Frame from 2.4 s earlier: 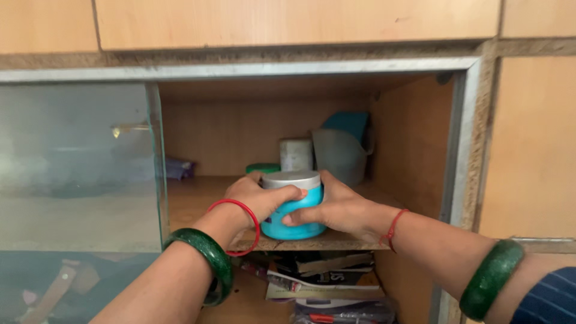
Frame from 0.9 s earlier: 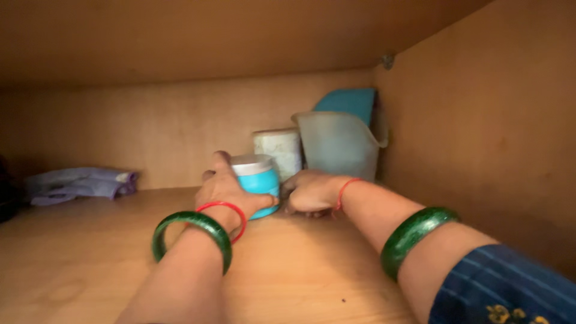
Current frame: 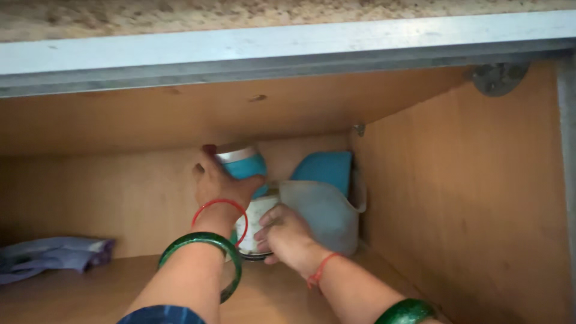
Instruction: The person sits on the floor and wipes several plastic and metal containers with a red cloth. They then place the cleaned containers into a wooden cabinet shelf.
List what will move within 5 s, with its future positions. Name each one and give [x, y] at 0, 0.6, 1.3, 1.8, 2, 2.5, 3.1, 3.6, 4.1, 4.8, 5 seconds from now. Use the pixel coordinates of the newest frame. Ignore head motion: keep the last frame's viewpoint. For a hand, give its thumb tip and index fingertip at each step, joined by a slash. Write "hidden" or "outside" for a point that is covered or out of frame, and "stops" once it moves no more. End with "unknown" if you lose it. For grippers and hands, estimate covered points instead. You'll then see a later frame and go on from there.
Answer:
blue jar with silver lid: [241, 171] [251, 193] [252, 187] [237, 203] [237, 203] [237, 203] hidden hidden hidden hidden hidden
left hand: [261, 180]/[208, 145] [253, 192]/[217, 180] [241, 199]/[233, 182] [260, 237]/[243, 216] [258, 262]/[245, 246] outside/[265, 316] outside outside outside outside outside
right hand: [265, 233]/[263, 222] [261, 236]/[259, 234] [258, 255]/[253, 245] [262, 274]/[266, 263] [262, 293]/[271, 282] [276, 314]/[281, 307] outside unknown

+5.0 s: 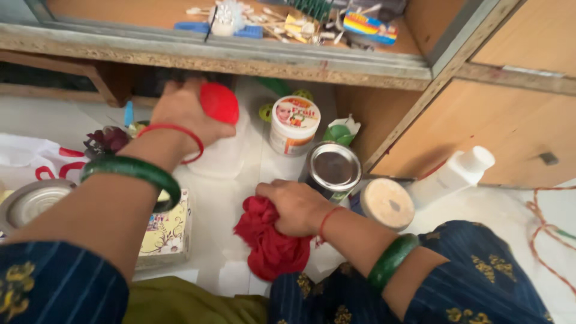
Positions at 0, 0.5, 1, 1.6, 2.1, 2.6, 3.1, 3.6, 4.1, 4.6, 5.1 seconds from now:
red cloth: [270, 239] [299, 157] [223, 174] [216, 190] [265, 223] [247, 212] [256, 242] [257, 238] [266, 223] [256, 203] [253, 252]
clear plastic jar with red lid: [217, 131] [240, 182] [234, 216] [239, 187] [234, 190] [220, 189] [229, 179] [240, 168] [237, 181] [234, 169] [252, 137]
left hand: [231, 131]/[201, 79] [265, 181]/[228, 109] [268, 187]/[259, 146] [256, 187]/[235, 145] [261, 195]/[231, 146] [252, 180]/[228, 153] [259, 184]/[242, 151] [262, 190]/[240, 145] [263, 193]/[239, 147] [263, 175]/[232, 137] [260, 190]/[243, 143]
right hand: [276, 222]/[257, 197] [310, 137]/[322, 100] [227, 199]/[209, 174] [237, 193]/[229, 179] [263, 157]/[259, 149] [235, 142]/[223, 131] [226, 168]/[219, 162] [253, 181]/[242, 170] [273, 155]/[268, 147] [257, 131]/[250, 125] [223, 167]/[219, 157]

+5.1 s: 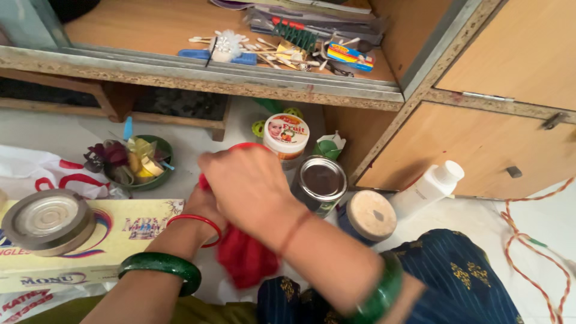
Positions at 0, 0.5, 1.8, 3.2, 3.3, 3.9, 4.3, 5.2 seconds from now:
red cloth: [246, 252] [272, 233] [303, 250] [227, 185] [226, 181] [228, 177] [239, 194] [233, 204]
clear plastic jar with red lid: [245, 157] [245, 189] [274, 194] [242, 197] [236, 194] [245, 183] [229, 184] [224, 192]
left hand: [252, 205]/[237, 164] [260, 204]/[232, 161] [267, 203]/[266, 151] [203, 153]/[205, 162] [201, 154]/[203, 161] [193, 153]/[199, 161] [196, 157]/[198, 156] [196, 162]/[196, 161]
right hand: [220, 183]/[217, 175] [268, 187]/[266, 179] [291, 215]/[283, 210] [222, 207]/[219, 180] [222, 191]/[219, 168] [211, 207]/[205, 176] [205, 141]/[206, 143] [225, 153]/[230, 145]

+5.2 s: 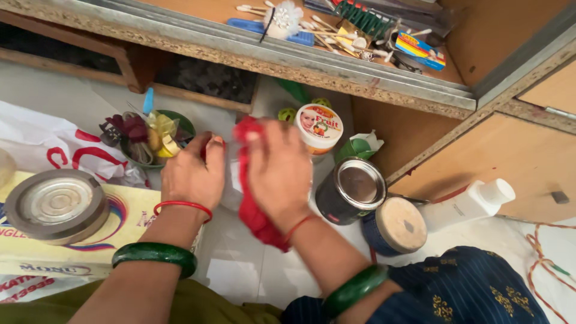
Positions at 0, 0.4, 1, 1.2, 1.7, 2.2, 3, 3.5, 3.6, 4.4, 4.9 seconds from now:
red cloth: [255, 198] [274, 195] [285, 222] [302, 215] [268, 234] [265, 167] [285, 220] [246, 132] [263, 134] [301, 207] [223, 151]
clear plastic jar with red lid: [241, 178] [247, 176] [248, 191] [252, 196] [252, 184] [261, 187] [252, 180] [265, 180] [253, 179] [253, 198] [242, 217]
left hand: [215, 140]/[213, 136] [225, 142]/[223, 134] [250, 143]/[226, 173] [245, 154]/[234, 144] [244, 147]/[230, 140] [228, 139]/[221, 143] [233, 150]/[216, 143] [229, 147]/[218, 140] [231, 147]/[218, 142] [249, 167]/[227, 139] [231, 226]/[204, 156]
right hand: [253, 137]/[260, 127] [275, 121]/[275, 120] [295, 167]/[298, 157] [323, 147]/[320, 141] [259, 158]/[261, 145] [250, 212]/[248, 182] [282, 152]/[271, 136] [252, 166]/[241, 142] [275, 160]/[268, 138] [304, 158]/[295, 152] [242, 152]/[231, 136]

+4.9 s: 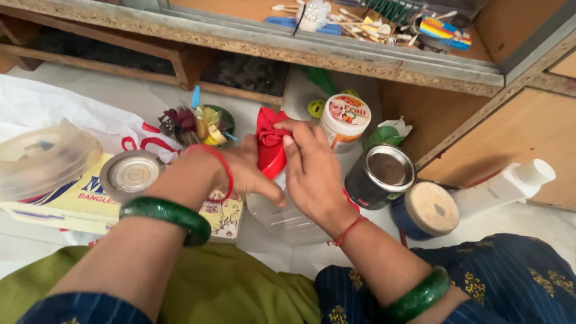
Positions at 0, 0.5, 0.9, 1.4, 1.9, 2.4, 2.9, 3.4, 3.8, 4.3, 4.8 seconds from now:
red cloth: [272, 137] [273, 128] [269, 142] [305, 148] [322, 184] [327, 178] [329, 168] [318, 195] [316, 203] [279, 149] [323, 195]
clear plastic jar with red lid: [286, 198] [301, 170] [312, 170] [310, 165] [296, 161] [296, 166] [294, 168] [297, 174] [293, 184] [312, 171] [293, 179]
left hand: [279, 203]/[251, 148] [287, 188]/[261, 139] [292, 194]/[276, 154] [293, 181]/[262, 156] [296, 180]/[261, 158] [290, 188]/[262, 157] [296, 171]/[262, 164] [291, 207]/[271, 147] [301, 186]/[265, 155] [290, 207]/[268, 148] [291, 211]/[266, 155]
right hand: [288, 137]/[278, 125] [279, 150]/[272, 129] [277, 134]/[273, 130] [302, 181]/[296, 158] [322, 126]/[317, 117] [336, 154]/[332, 134] [336, 168]/[342, 146] [295, 127]/[290, 126] [321, 138]/[319, 137] [281, 163]/[275, 150] [317, 137]/[310, 132]

